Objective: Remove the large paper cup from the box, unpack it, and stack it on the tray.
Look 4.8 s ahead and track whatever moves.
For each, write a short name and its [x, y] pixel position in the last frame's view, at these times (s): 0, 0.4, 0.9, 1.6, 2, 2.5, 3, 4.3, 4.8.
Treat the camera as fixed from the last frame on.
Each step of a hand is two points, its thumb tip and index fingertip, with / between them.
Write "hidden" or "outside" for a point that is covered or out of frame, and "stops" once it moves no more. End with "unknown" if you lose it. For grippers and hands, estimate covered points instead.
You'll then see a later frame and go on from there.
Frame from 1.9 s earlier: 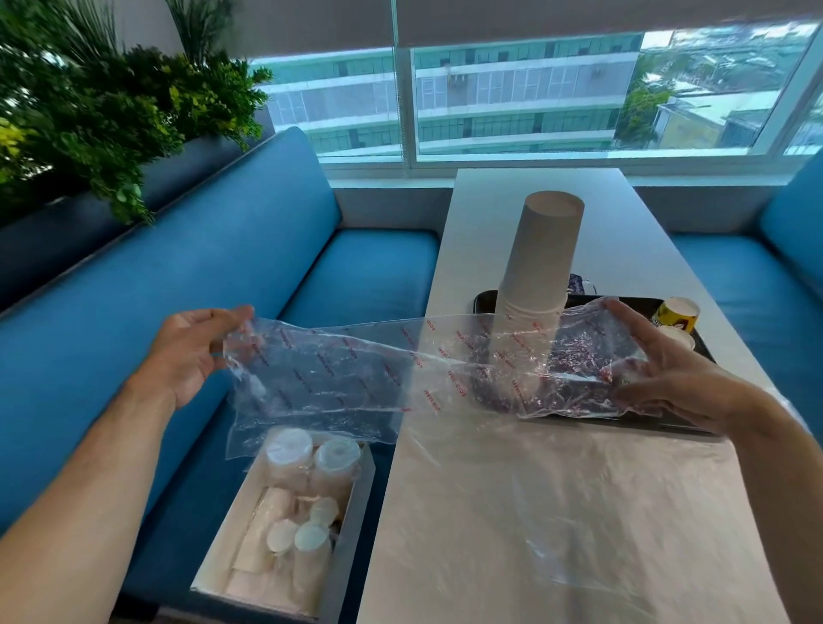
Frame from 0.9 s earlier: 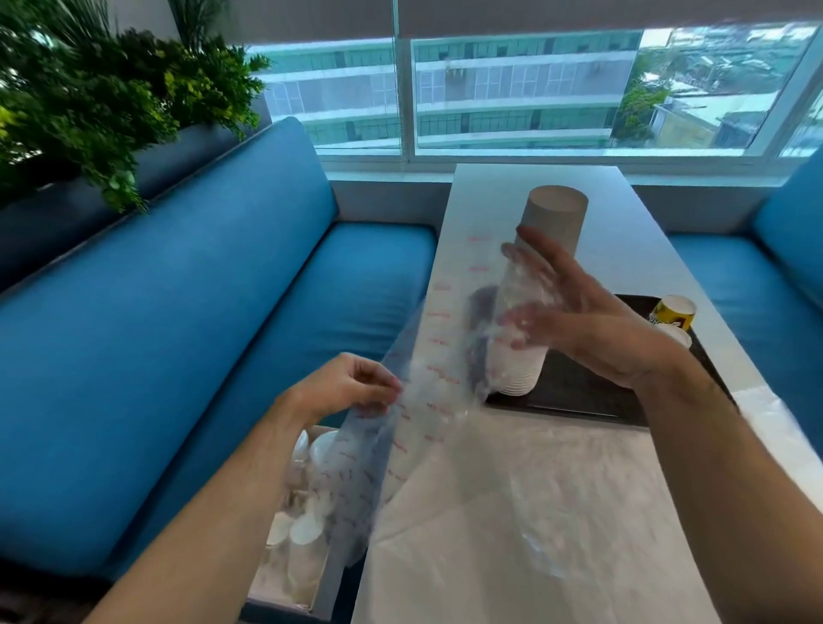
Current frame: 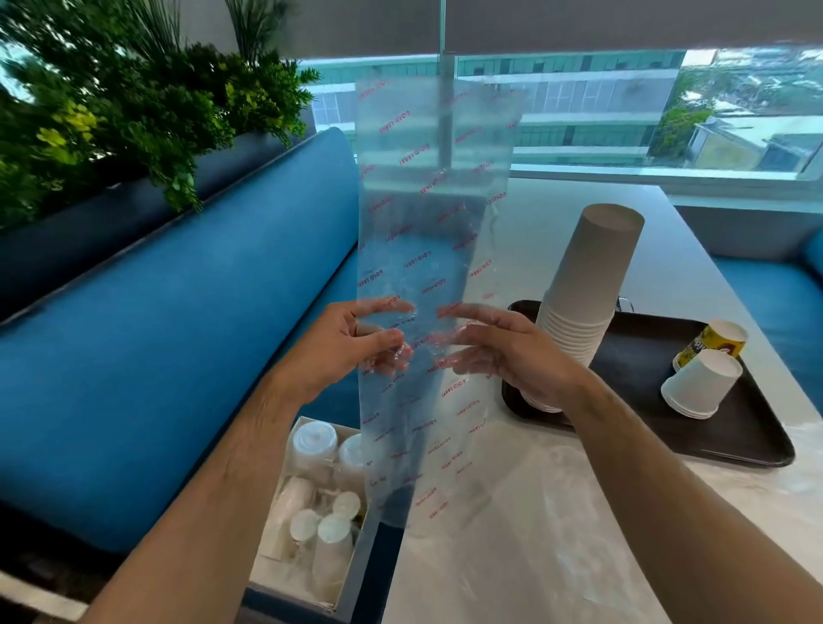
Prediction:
clear plastic bag with red print: [427, 302] [444, 307] [495, 420] [444, 362] [451, 348] [454, 342] [472, 374] [455, 397] [450, 365]
left hand: [402, 335]/[412, 307] [392, 318]/[409, 313] [378, 336]/[401, 331] [419, 327]/[412, 300] [424, 353]/[432, 320] [427, 412]/[438, 335] [425, 442]/[449, 348] [399, 454]/[435, 363] [408, 434]/[421, 337]
right hand: [462, 330]/[442, 313] [470, 318]/[447, 314] [495, 329]/[471, 325] [476, 375]/[495, 303] [491, 377]/[476, 347] [498, 412]/[485, 326] [517, 320]/[528, 251] [511, 285]/[513, 303] [531, 290]/[523, 263]

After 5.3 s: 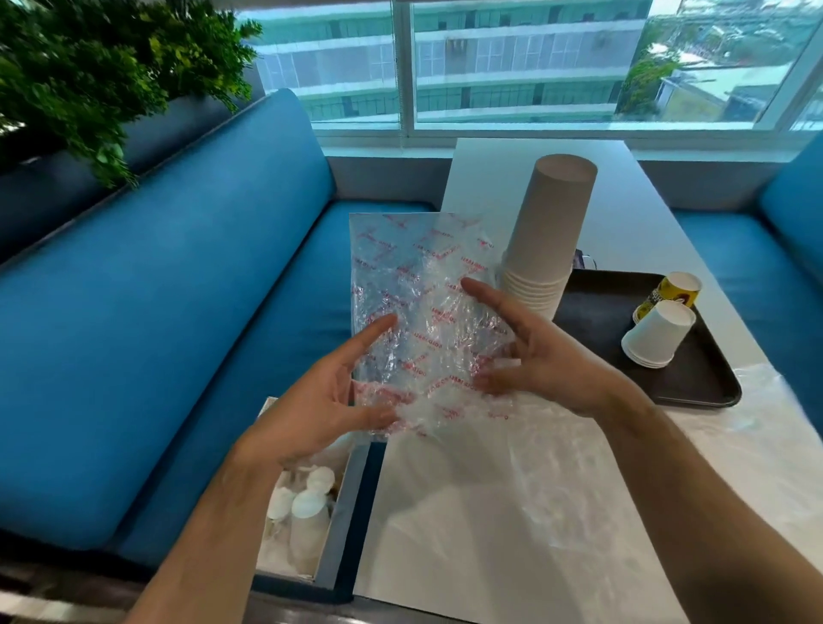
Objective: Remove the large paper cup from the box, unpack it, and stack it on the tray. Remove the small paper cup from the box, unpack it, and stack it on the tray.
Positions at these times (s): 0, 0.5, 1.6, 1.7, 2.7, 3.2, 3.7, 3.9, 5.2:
clear plastic bag with red print: [428, 322] [503, 407] [636, 505] [637, 507] [653, 516] [650, 515] [663, 519] [666, 518] [720, 481]
left hand: [402, 418]/[399, 317] [513, 451]/[509, 370] [671, 464]/[678, 423] [684, 445]/[712, 419] [676, 471]/[753, 445] [681, 488]/[747, 443] [679, 477]/[752, 443] [706, 460]/[757, 441] [282, 523]/[281, 482]
right hand: [472, 382]/[461, 281] [597, 477]/[573, 358] [708, 530]/[694, 483] [706, 530]/[693, 482] [696, 593]/[683, 495] [692, 536]/[686, 483] [671, 587]/[674, 496] [670, 583]/[674, 496] [330, 494]/[338, 500]

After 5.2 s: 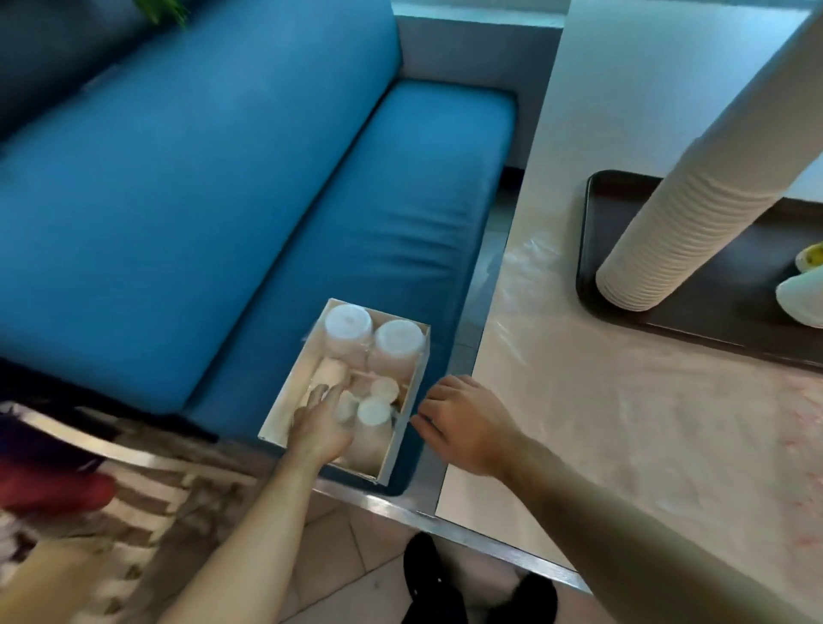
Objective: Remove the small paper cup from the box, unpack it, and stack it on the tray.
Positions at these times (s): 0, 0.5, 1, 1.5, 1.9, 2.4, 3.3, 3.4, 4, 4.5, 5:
plastic sleeve of small white paper cups: [370, 434] [369, 438] [370, 441] [339, 401] [397, 381] [503, 337] [627, 319] [630, 316] [684, 322] [710, 317] [711, 319]
left hand: [347, 427]/[344, 387] [378, 440]/[383, 408] [376, 449]/[376, 416] [333, 412]/[322, 386] [412, 422]/[388, 363] [511, 387]/[515, 277] [605, 378]/[610, 251] [612, 377]/[622, 247] [656, 387]/[682, 255] [681, 382]/[696, 242] [682, 382]/[668, 262]
right hand: [408, 413]/[413, 418] [412, 411]/[421, 427] [414, 412]/[425, 431] [393, 397]/[399, 372] [404, 383]/[403, 365] [489, 360]/[492, 340] [708, 271]/[702, 271] [734, 243]/[741, 242] [764, 193]/[741, 198] [741, 242]/[714, 294] [790, 305]/[751, 280]

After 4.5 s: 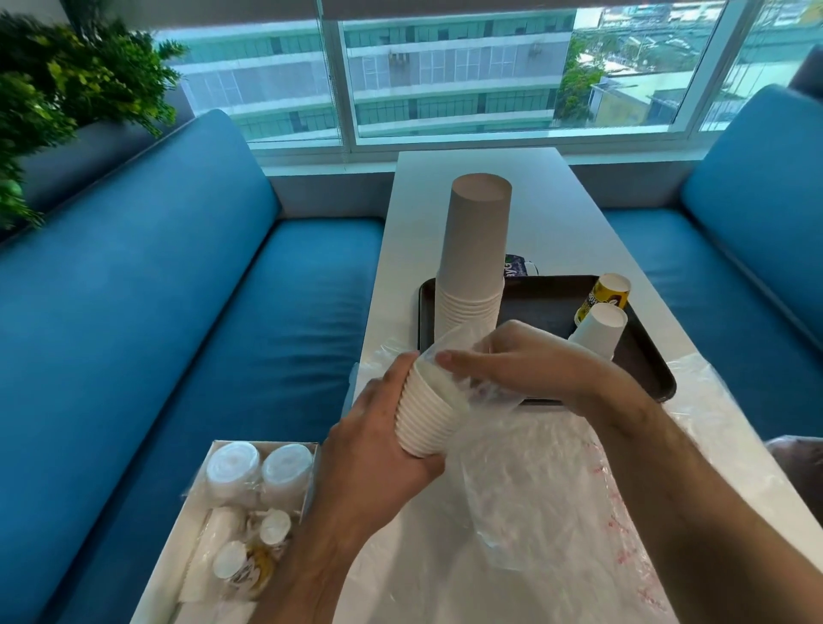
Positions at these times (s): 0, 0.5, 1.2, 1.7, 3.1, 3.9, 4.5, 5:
plastic sleeve of small white paper cups: [427, 407] [429, 408] [440, 408] [438, 408] [458, 382] [459, 389] [461, 395] [453, 406]
short stack of small white paper cups: [599, 331] [599, 331] [599, 331] [599, 331] [599, 331] [567, 369] [615, 352] [615, 352]
small white paper cup: hidden hidden [465, 393] [500, 362] [661, 300] [599, 349] [620, 350] [620, 350]
left hand: [450, 455]/[418, 351] [454, 454]/[413, 367] [472, 446]/[423, 355] [470, 445]/[421, 360] [489, 417]/[422, 336] [486, 426]/[424, 348] [489, 432]/[439, 355] [489, 442]/[432, 363]
right hand: [434, 350]/[448, 383] [469, 387]/[460, 370] [466, 399]/[454, 393] [488, 359]/[493, 368] [608, 319]/[652, 276] [563, 368]/[577, 318] [571, 309]/[568, 296] [476, 394]/[462, 388]

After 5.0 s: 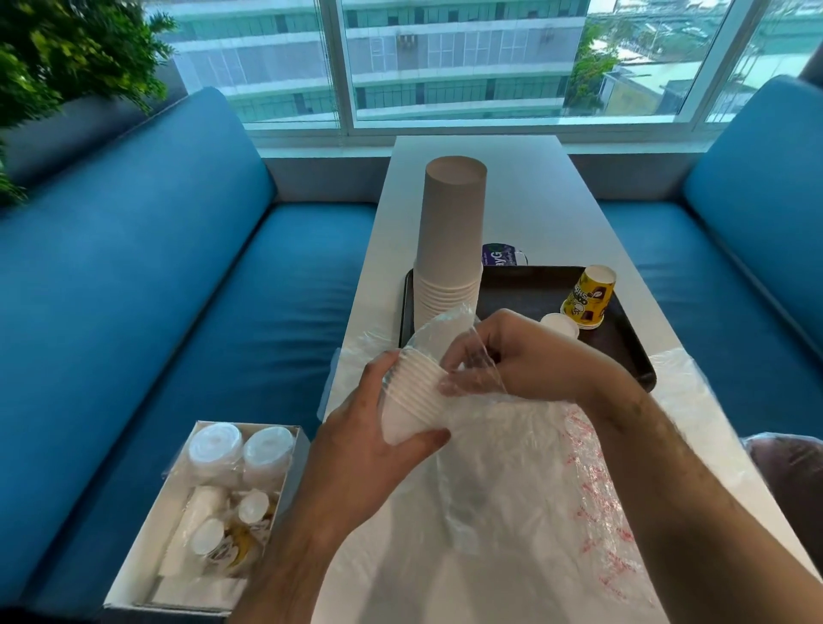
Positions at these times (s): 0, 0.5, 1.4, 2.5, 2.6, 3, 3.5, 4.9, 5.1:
plastic sleeve of small white paper cups: [417, 392] [410, 400] [383, 391] [400, 388] [400, 388] [397, 385] [406, 384] [407, 397] [401, 397]
short stack of small white paper cups: [557, 332] [557, 332] [557, 332] [557, 332] [557, 332] [557, 332] [526, 353] hidden hidden
small white paper cup: [431, 377] [439, 362] [463, 360] [562, 312] [563, 314] [555, 331] [532, 340] [531, 322] [531, 322]
left hand: [450, 429]/[398, 348] [442, 433]/[392, 351] [424, 420]/[365, 342] [426, 431]/[373, 352] [426, 430]/[372, 353] [427, 427]/[370, 346] [435, 420]/[383, 339] [438, 431]/[389, 351] [435, 429]/[385, 351]
right hand: [438, 381]/[427, 375] [441, 366]/[442, 362] [463, 392]/[462, 324] [540, 332]/[582, 284] [542, 332]/[583, 284] [539, 343]/[575, 298] [517, 350]/[544, 305] [438, 371]/[429, 364] [439, 365]/[435, 362]

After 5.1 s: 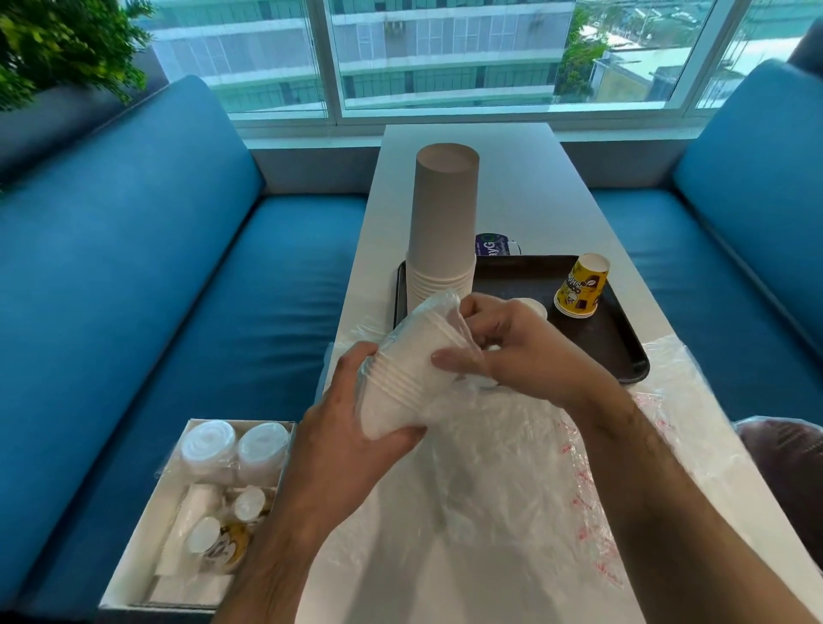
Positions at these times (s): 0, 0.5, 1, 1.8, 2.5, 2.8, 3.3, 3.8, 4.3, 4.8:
plastic sleeve of small white paper cups: [396, 391] [380, 387] [388, 382] [392, 378] [392, 380] [394, 383] [390, 392] [389, 399] [383, 396] [383, 395]
small white paper cup: [430, 345] [452, 359] [486, 347] [524, 316] stops
small white paper cup: hidden hidden hidden hidden hidden hidden [401, 380] [408, 367] [431, 351] [444, 362]
left hand: [431, 423]/[378, 344] [422, 416]/[359, 333] [429, 415]/[371, 334] [431, 422]/[373, 331] [431, 422]/[379, 337] [432, 420]/[379, 345] [433, 433]/[379, 351] [430, 431]/[373, 351] [425, 424]/[364, 348] [426, 421]/[368, 345]
right hand: [434, 358]/[430, 355] [461, 365]/[481, 309] [456, 377]/[467, 310] [506, 342]/[531, 283] [508, 318]/[527, 285] [462, 330]/[451, 327] [419, 394]/[408, 386] [426, 368]/[423, 373] [433, 356]/[418, 343] [437, 412]/[428, 336]

